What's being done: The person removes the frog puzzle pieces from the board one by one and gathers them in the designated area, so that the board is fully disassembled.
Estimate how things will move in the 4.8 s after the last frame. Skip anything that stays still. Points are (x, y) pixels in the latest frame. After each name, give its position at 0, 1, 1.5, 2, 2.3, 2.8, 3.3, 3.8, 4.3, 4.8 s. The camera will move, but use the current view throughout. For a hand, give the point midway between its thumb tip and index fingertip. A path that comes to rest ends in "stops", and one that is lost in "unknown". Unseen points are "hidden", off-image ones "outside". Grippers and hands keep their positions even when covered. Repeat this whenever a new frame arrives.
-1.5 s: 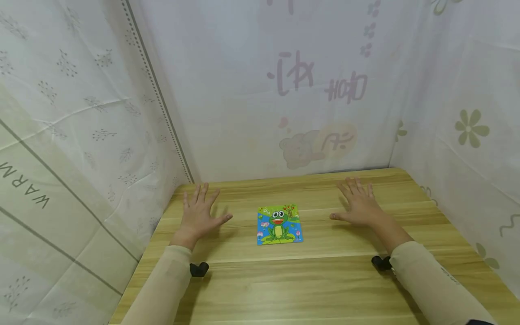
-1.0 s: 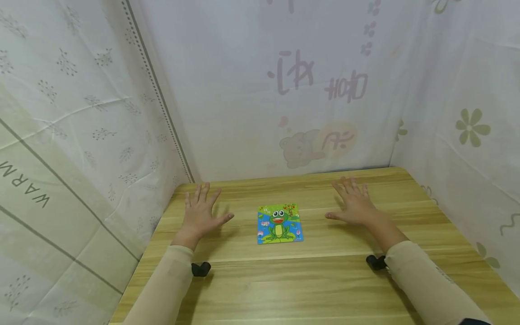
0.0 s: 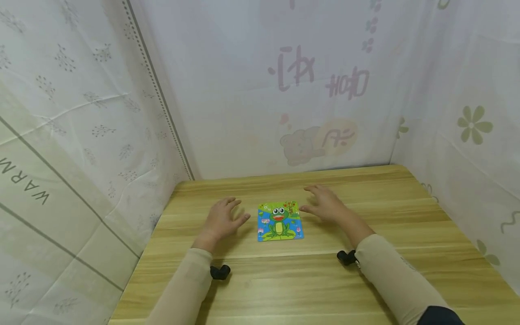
left hand: (239, 209) (253, 215) stops
right hand: (298, 198) (277, 208) (267, 209) stops

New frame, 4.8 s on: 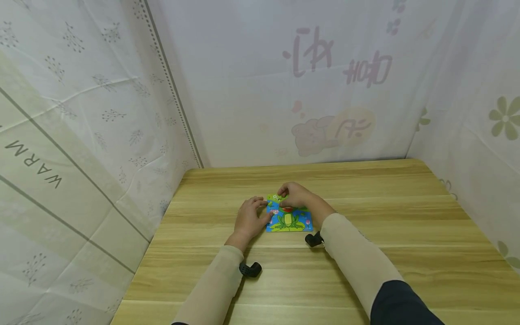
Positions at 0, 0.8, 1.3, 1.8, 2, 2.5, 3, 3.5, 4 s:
green and blue puzzle piece: (275, 200) (275, 202) (276, 201) (276, 200) (276, 201) (276, 200) (279, 199) (289, 198) (302, 198)
right hand: (273, 201) (273, 199) (274, 198) (274, 197) (274, 197) (275, 198) (278, 196) (287, 195) (301, 195)

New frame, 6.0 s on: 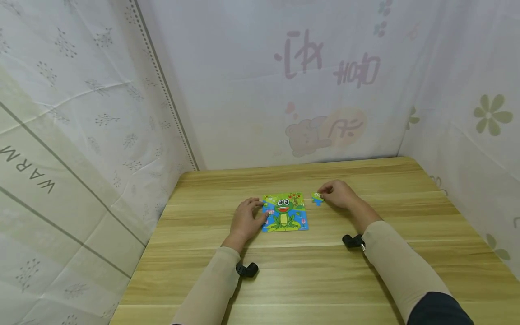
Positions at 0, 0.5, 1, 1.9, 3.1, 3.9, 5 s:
right hand: (315, 195) (315, 195) (311, 194) (294, 198) (281, 203) stops

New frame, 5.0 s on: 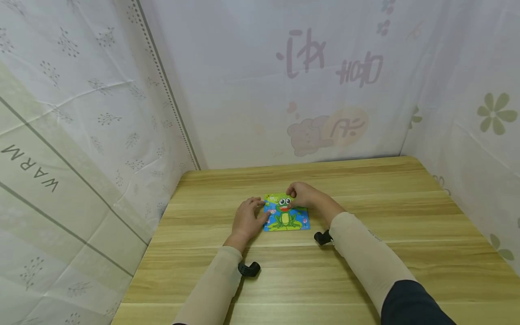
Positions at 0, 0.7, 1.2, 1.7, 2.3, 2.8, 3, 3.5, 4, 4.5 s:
frog eyes puzzle piece: (284, 200) (285, 200) (285, 199) (285, 199) (285, 199) (290, 198) (295, 197) (305, 196) (317, 195) (325, 193)
right hand: (282, 202) (284, 200) (285, 199) (285, 199) (286, 199) (291, 197) (295, 197) (307, 196) (319, 196) (327, 194)

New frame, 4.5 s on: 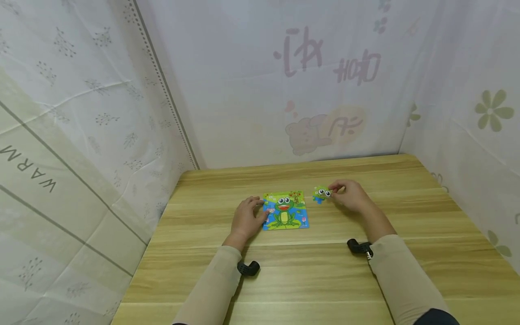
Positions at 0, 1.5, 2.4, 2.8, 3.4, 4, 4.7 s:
frog eyes puzzle piece: (324, 191) (338, 196) (338, 195) (338, 195) (338, 195) (338, 195) hidden
right hand: (326, 193) (340, 196) (339, 195) (329, 193) (303, 196) (293, 201) (293, 202)

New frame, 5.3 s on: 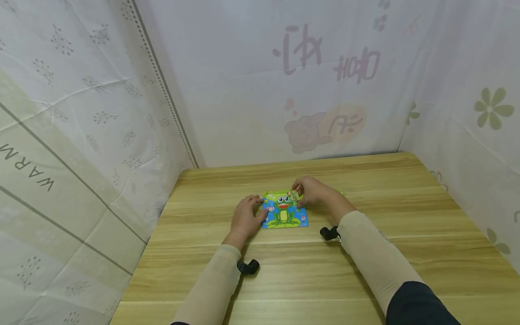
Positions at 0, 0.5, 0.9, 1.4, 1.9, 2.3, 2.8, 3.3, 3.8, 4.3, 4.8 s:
green puzzle piece with brown cattails: (294, 195) (294, 195) (295, 195) (296, 195) (297, 195) (301, 195) (314, 195) (330, 189) (344, 187) (350, 191) (354, 193)
right hand: (290, 199) (292, 198) (292, 196) (293, 196) (294, 195) (298, 195) (313, 196) (327, 189) (342, 187) (351, 190) (353, 192)

